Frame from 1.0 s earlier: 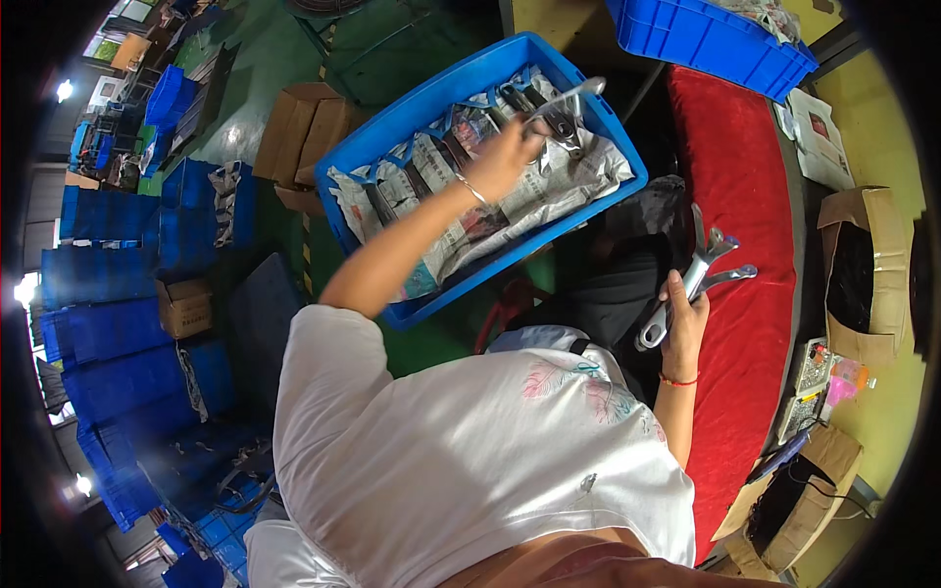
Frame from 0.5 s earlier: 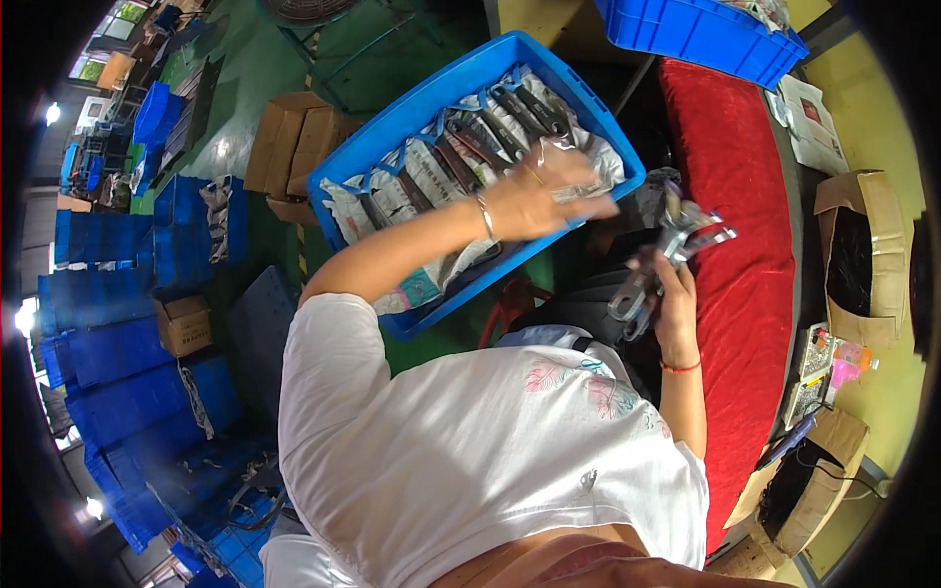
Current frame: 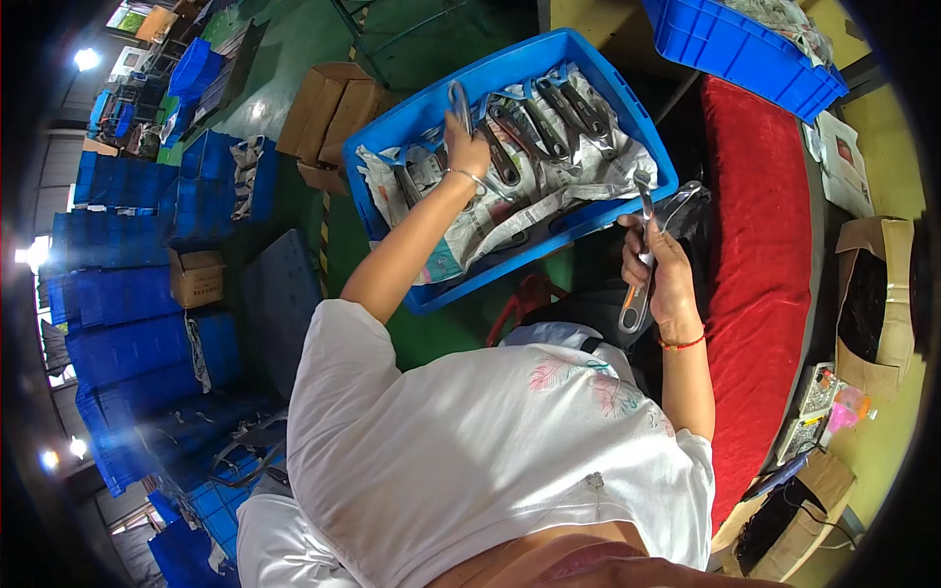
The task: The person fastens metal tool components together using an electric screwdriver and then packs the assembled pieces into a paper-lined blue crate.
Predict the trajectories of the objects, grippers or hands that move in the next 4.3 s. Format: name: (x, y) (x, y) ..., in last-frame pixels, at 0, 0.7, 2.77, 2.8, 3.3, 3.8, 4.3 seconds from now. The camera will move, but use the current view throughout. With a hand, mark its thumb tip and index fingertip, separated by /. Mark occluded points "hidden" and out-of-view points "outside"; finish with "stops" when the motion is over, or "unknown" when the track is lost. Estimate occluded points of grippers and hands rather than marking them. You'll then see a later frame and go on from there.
bunch of metal tools: (643, 265) (535, 155) hidden hidden hidden hidden hidden
small dark metal part: hidden hidden (723, 525) (723, 525) (723, 523) (640, 570) hidden
left hand: (490, 125)/(463, 107) (479, 152)/(469, 136) (716, 428)/(736, 430) stops
right hand: (658, 221)/(627, 222) (554, 178)/(552, 155) (626, 574)/(623, 573) (632, 576)/(629, 576) (724, 508)/(721, 509) (646, 543)/(643, 545) (610, 550)/(611, 558)

